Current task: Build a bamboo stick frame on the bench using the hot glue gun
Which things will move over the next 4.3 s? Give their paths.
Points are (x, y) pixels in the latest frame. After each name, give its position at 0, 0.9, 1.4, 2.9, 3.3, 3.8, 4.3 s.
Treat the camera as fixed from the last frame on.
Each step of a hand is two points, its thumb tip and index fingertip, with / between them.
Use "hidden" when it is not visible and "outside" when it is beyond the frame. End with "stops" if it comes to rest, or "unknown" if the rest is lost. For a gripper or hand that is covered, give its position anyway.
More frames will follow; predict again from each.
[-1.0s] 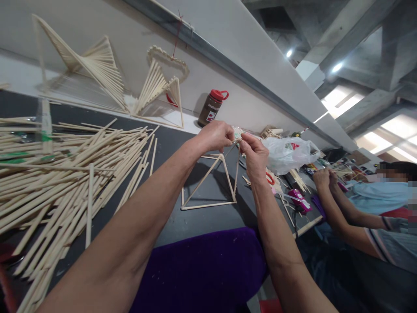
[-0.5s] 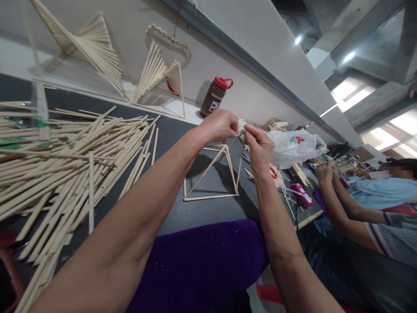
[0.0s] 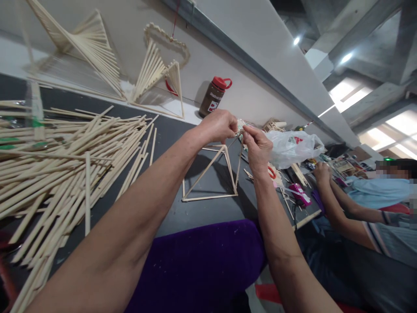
bamboo stick frame: (215, 170) (215, 171) (215, 170) (226, 170) stops
left hand: (232, 136)/(235, 138) (231, 137)/(235, 138) (230, 133)/(235, 134) (227, 147)/(225, 144) (213, 171)/(202, 147) (207, 198)/(195, 188) (197, 196)/(191, 192)
right hand: (245, 134)/(242, 128) (250, 131)/(245, 128) (248, 132)/(244, 126) (269, 134)/(258, 138) (250, 152)/(244, 155) (246, 179)/(242, 180) (239, 182)/(236, 183)

